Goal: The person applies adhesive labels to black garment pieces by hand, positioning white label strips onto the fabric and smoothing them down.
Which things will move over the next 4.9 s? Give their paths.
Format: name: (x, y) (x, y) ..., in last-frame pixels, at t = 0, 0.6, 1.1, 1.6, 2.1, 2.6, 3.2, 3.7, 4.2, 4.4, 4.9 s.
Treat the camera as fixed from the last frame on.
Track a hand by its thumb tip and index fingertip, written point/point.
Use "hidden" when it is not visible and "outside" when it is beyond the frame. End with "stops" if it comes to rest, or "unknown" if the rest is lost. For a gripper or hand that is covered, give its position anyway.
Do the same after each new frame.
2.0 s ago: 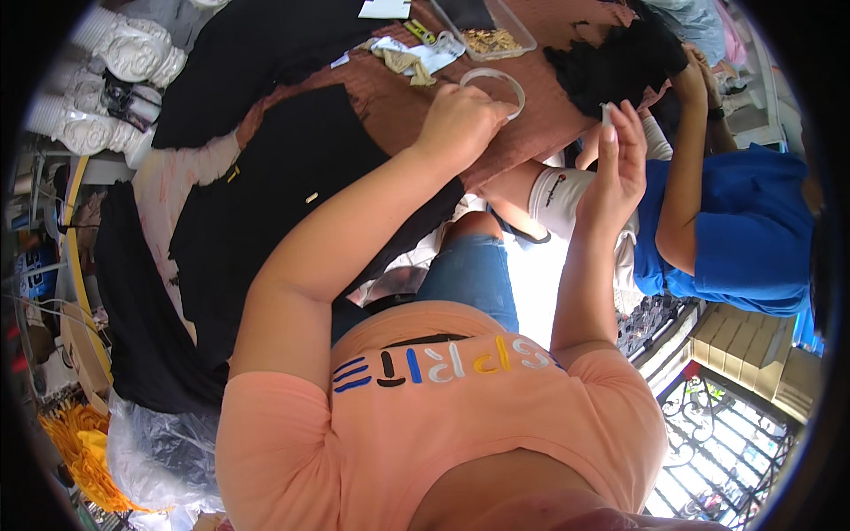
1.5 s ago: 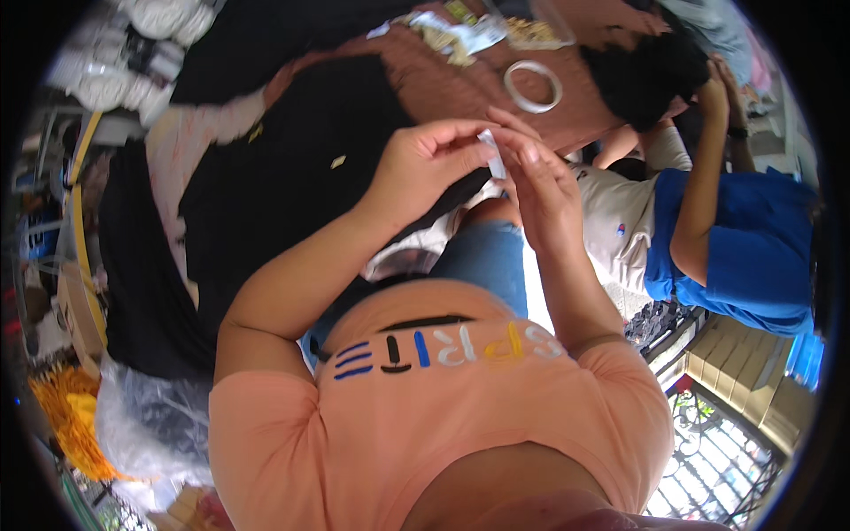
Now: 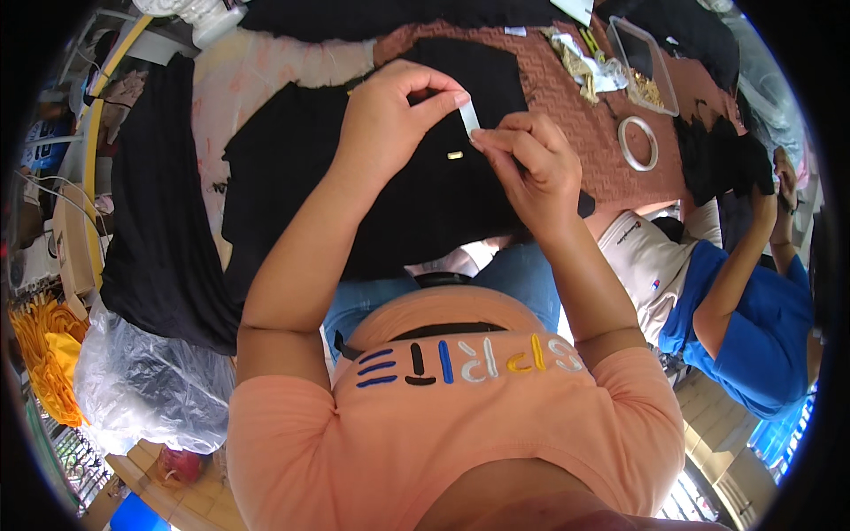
white tape strip: (469, 117) (455, 157) (452, 155) (453, 154) (452, 153) (456, 159) (456, 157) (454, 144) stops
black sleeveless top: (392, 183) (392, 183) (392, 183) (392, 183) (392, 183) (392, 183) (392, 183) (396, 170) (392, 159) (389, 163) (385, 162)
left hand: (462, 101)/(453, 95) (447, 139)/(447, 128) (446, 136)/(441, 132) (447, 137)/(443, 132) (446, 134)/(439, 118) (423, 166)/(453, 144) (415, 162)/(458, 151) (267, 117)/(241, 113) (259, 79)/(243, 81) (265, 96)/(245, 88) (382, 199)/(350, 142)
right hand: (479, 151)/(480, 140) (463, 179)/(466, 173) (460, 173)/(464, 169) (461, 172)/(465, 168) (462, 172)/(466, 167) (467, 167)/(467, 157) (544, 127)/(538, 115) (490, 47)/(497, 31) (504, 31)/(509, 30) (496, 36)/(499, 33) (474, 156)/(473, 135)

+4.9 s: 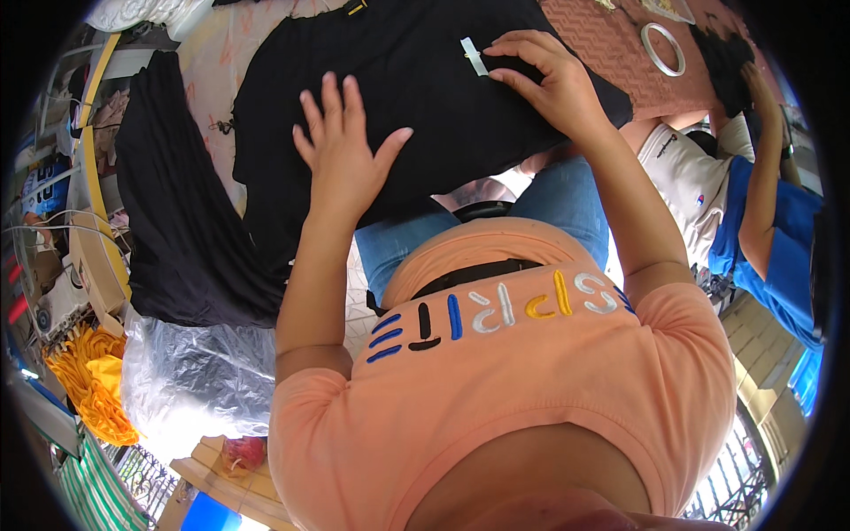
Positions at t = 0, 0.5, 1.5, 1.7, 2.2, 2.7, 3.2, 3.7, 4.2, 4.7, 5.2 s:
sewing needle with thread: hidden hidden hidden hidden hidden hidden outside hidden outside (368, 47) hidden
left hand: (407, 133)/(359, 81) (467, 118)/(459, 66) (463, 114)/(469, 58) (454, 112)/(466, 65) (455, 113)/(461, 66) (473, 130)/(480, 83) (473, 141)/(481, 111) (479, 133)/(485, 103) (499, 26)/(503, 7) (400, 114)/(408, 76) (473, 145)/(495, 144)
right hand: (496, 72)/(491, 51) (484, 79)/(482, 66) (480, 82)/(481, 74) (488, 89)/(481, 80) (481, 85)/(474, 74) (590, 11)/(591, 5) outside unknown

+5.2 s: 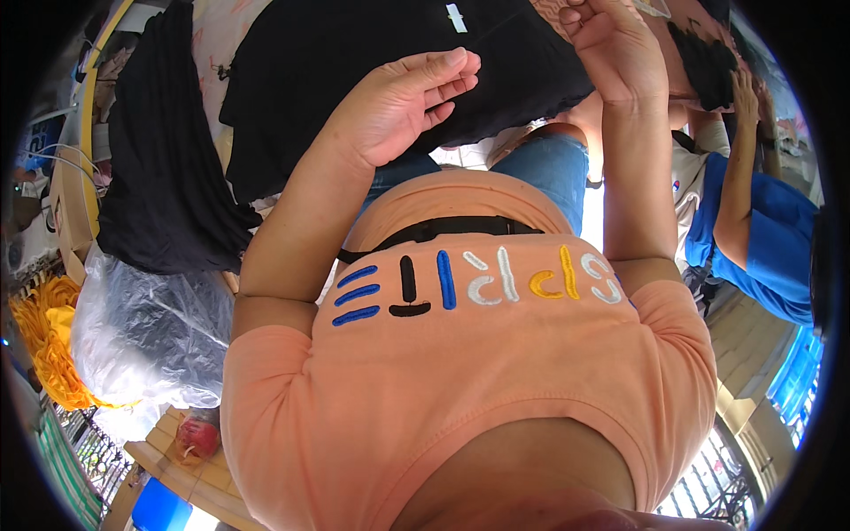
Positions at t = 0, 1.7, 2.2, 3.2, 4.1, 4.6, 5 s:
black sleeveless top: (385, 73) (385, 73) (404, 80) (406, 90) (405, 83) (402, 85) (400, 88)
sewing needle with thread: hidden hidden hidden hidden (452, 9) (452, 9) outside
left hand: (446, 57)/(468, 66) outside (456, 20)/(451, 22) (452, 18)/(444, 25) (449, 13)/(449, 19) (451, 21)/(406, 20) (451, 22)/(409, 21)
right hand: outside outside outside (476, 10)/(467, 16) (466, 13)/(465, 4) (467, 14)/(462, 7) outside

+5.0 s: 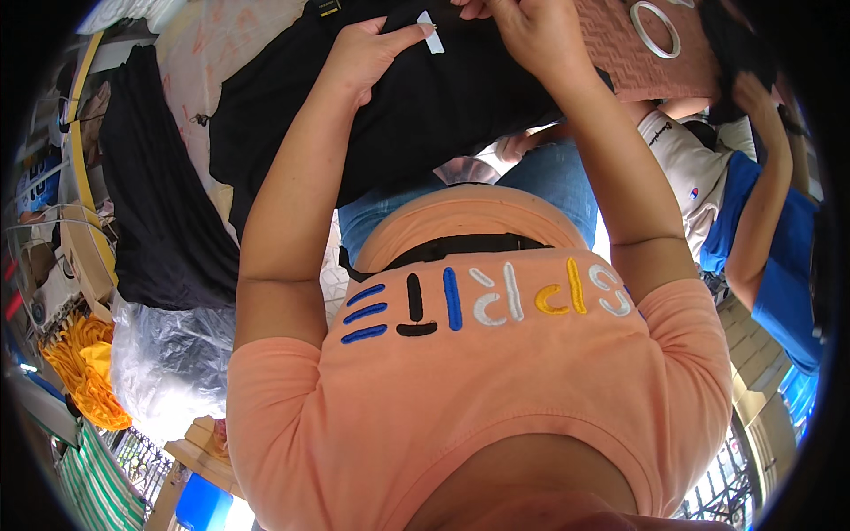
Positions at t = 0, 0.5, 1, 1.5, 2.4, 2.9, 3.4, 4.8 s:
sewing needle with thread: (449, 4) (449, 16) (449, 27) (449, 37) (445, 39) (445, 38) (443, 37) hidden
left hand: (433, 31)/(389, 25) (437, 33)/(385, 27) (430, 34)/(395, 30) (434, 35)/(419, 36) (430, 42)/(416, 44) (430, 43)/(414, 44) (428, 42)/(413, 40) (431, 35)/(397, 24)

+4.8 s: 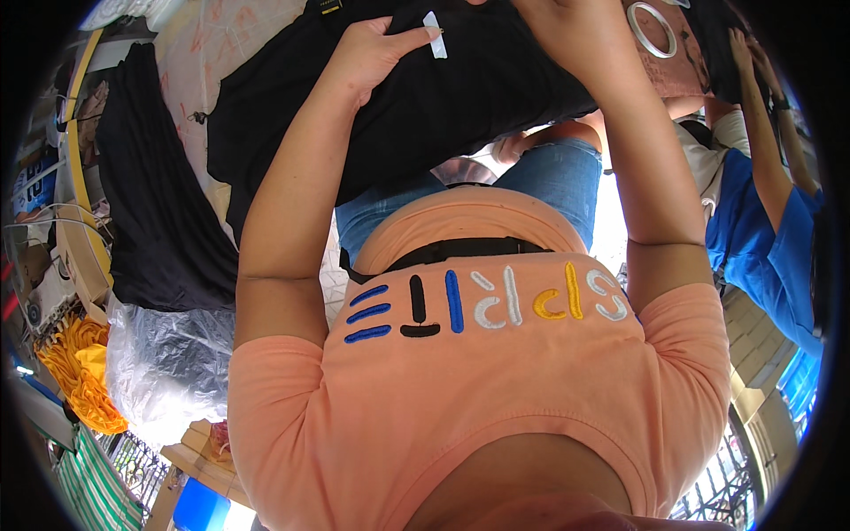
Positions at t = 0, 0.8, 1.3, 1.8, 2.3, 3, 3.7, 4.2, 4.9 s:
left hand: (433, 34)/(398, 24) (435, 34)/(388, 22) (430, 30)/(432, 27) (427, 40)/(411, 36) (431, 40)/(411, 35) (435, 36)/(417, 32) (431, 27)/(431, 25) stops

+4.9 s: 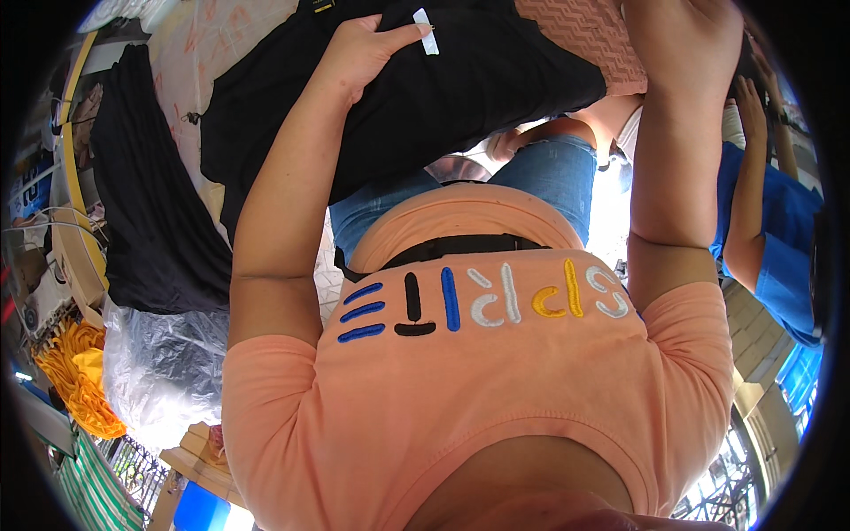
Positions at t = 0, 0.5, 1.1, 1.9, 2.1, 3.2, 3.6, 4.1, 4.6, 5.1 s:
sewing needle with thread: hidden hidden hidden (448, 26) (441, 30) (435, 33) (430, 25) hidden hidden hidden
left hand: (424, 29)/(425, 28) (424, 28)/(426, 26) (426, 25)/(426, 20) (424, 28)/(424, 27) (423, 30)/(423, 31) (422, 38)/(409, 31) (426, 26)/(426, 27) (423, 28)/(423, 25) (424, 29)/(425, 27) (427, 33)/(376, 23)

